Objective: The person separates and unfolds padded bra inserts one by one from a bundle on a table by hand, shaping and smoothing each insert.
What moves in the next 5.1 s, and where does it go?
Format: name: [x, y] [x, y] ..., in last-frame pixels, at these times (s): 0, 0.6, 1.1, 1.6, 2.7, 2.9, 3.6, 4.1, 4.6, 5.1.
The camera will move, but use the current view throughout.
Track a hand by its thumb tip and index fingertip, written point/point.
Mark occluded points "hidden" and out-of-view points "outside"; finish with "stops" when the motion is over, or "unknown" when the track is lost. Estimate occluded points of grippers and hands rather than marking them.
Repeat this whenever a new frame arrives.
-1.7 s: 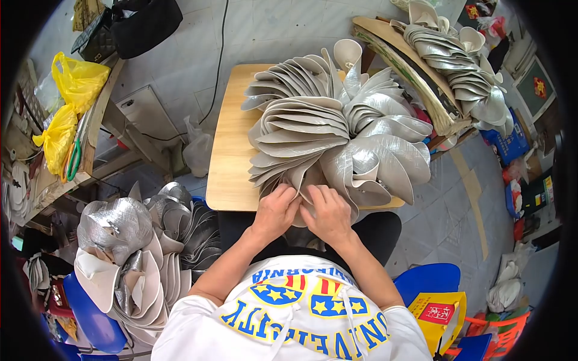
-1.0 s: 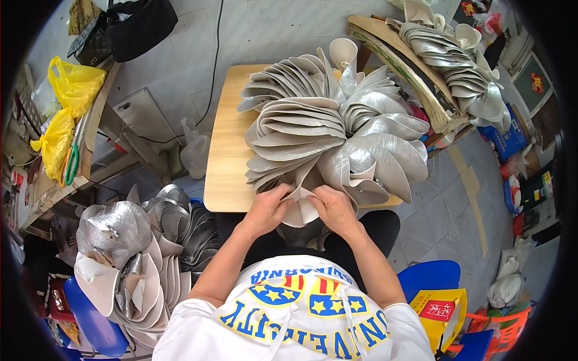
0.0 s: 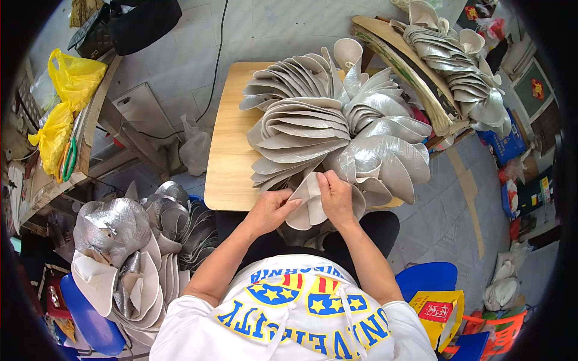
beige and silver padded bra insert: [308, 202] [313, 199] [311, 202] [306, 200] [328, 157] [323, 159] [332, 168] [336, 174] [320, 163] [317, 161]
left hand: [299, 205]/[293, 207] [312, 191]/[311, 189] [312, 191]/[312, 195] [300, 189]/[299, 194] [310, 154]/[316, 156] [305, 154]/[313, 156] [320, 178]/[317, 174] [313, 172]/[314, 182] [289, 130]/[283, 144] [288, 133]/[281, 151]
right hand: [316, 176]/[322, 183] [323, 180]/[322, 180] [321, 172]/[323, 181] [314, 177]/[316, 186] [358, 156]/[355, 161] [349, 161]/[348, 163] [329, 188]/[329, 174] [318, 187]/[319, 179] [334, 205]/[340, 205] [333, 196]/[342, 197]

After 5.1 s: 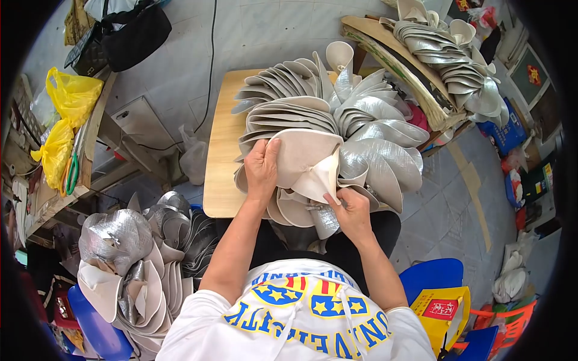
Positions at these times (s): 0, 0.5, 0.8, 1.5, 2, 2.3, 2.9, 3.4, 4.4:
beige and silver padded bra insert: [308, 164] [306, 183] [302, 187] [299, 182] [295, 184] [296, 184] [298, 186] [299, 190] [293, 187]
left hand: [276, 139]/[272, 157] [276, 161]/[276, 164] [284, 189]/[280, 167] [291, 160]/[282, 172] [291, 162]/[283, 172] [291, 162]/[282, 173] [283, 158]/[276, 174] [286, 162]/[276, 177] [286, 154]/[275, 174]
right hand: [326, 199]/[336, 199] [330, 176]/[337, 170] [311, 180]/[316, 185] [318, 189]/[322, 187] [299, 201]/[312, 199] [302, 201]/[311, 202] [310, 202]/[315, 208] [296, 174]/[310, 180] [302, 190]/[304, 202]

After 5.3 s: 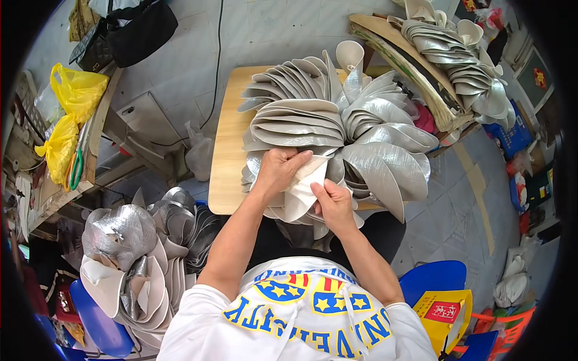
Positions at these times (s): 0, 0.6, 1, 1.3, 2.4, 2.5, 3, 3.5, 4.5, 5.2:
beige and silver padded bra insert: [303, 185] [314, 167] [323, 152] [334, 153] [318, 154] [318, 155] [318, 160] [320, 154] [318, 155] [311, 158]
left hand: [306, 154]/[295, 169] [293, 180]/[295, 174] [303, 147]/[308, 146] [319, 151]/[321, 151] [298, 146]/[301, 143] [297, 146]/[300, 142] [296, 160]/[299, 148] [296, 154]/[306, 151] [297, 157]/[300, 148] [288, 159]/[296, 149]
right hand: [311, 183]/[313, 199] [361, 147]/[350, 151] [308, 211]/[322, 185] [317, 197]/[341, 172] [329, 198]/[319, 194] [334, 196]/[323, 187] [335, 182]/[335, 177] [349, 168]/[350, 167] [334, 182]/[344, 173] [336, 177]/[338, 175]

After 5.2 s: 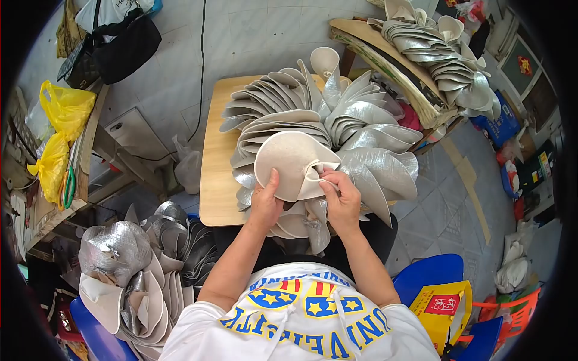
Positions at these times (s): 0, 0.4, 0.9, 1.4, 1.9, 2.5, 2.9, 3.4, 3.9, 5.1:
beige and silver padded bra insert: [295, 166] [297, 171] [299, 176] [303, 194] [301, 190] [355, 178] stops
beige and silver padded bra insert: hidden hidden hidden hidden hidden hidden hidden [291, 202] [296, 216] [294, 215]
left hand: [273, 169]/[281, 158] [275, 177]/[286, 163] [274, 176]/[288, 167] [279, 207]/[291, 197] [272, 198]/[284, 185] [308, 245]/[311, 209] [312, 244]/[316, 212] [297, 238]/[299, 214] [287, 229]/[287, 224] [299, 225]/[299, 229]
right hand: [322, 183]/[323, 180] [320, 180]/[326, 178] [323, 186]/[335, 182] [333, 197]/[338, 186] [315, 248]/[319, 247] [296, 259]/[300, 251] [258, 268]/[251, 245] [292, 230]/[284, 213] [314, 225]/[308, 212] [298, 228]/[298, 198]

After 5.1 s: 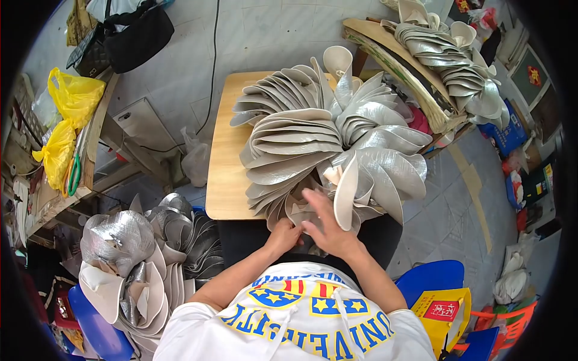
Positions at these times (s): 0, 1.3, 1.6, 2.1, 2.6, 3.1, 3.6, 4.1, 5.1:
beige and silver padded bra insert: [301, 212] [299, 216] [296, 213] [309, 214] [308, 219] [274, 209] [276, 157] [257, 175] [270, 199]
bundle of nested bra inserts: [291, 151] [291, 151] [291, 151] [290, 163] [293, 169] [278, 157] [284, 126] [272, 142] [272, 147]
left hand: [305, 223]/[306, 227] [286, 218]/[282, 221] [285, 212]/[277, 214] [302, 253]/[296, 248] [295, 245]/[290, 218] [235, 180]/[241, 163] [241, 101]/[242, 97] [230, 138]/[230, 136] [220, 191]/[213, 181]
right hand: [306, 225]/[307, 195] [361, 194]/[355, 190] [339, 200]/[342, 188] [311, 183]/[309, 173] [308, 188]/[304, 166] [317, 195]/[313, 176] [325, 210]/[322, 193] [315, 209]/[315, 192] [276, 196]/[275, 196]

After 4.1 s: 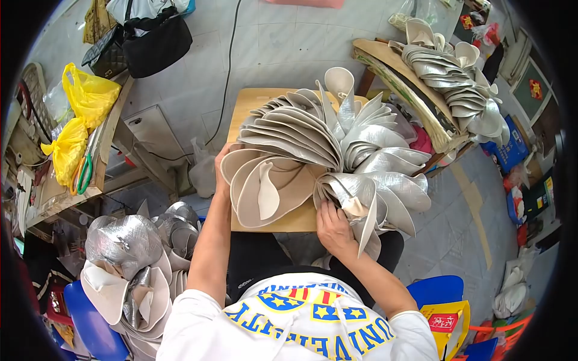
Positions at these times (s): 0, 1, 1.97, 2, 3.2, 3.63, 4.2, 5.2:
beige and silver padded bra insert: [268, 190] [282, 212] [301, 213] [301, 213] [287, 219] [288, 220] [296, 208] [289, 198]
left hand: [244, 152]/[245, 150] [234, 203]/[227, 192] [293, 214]/[299, 211] [293, 215]/[299, 213] [284, 205]/[277, 213] [291, 196]/[279, 197] [294, 185]/[287, 193] [272, 211]/[273, 204]
right hand: [322, 224]/[323, 208] [289, 209]/[287, 210] [330, 203]/[323, 202] [332, 201]/[323, 199] [290, 217]/[302, 222] [298, 230]/[306, 238] [288, 231]/[289, 225] [299, 207]/[294, 214]

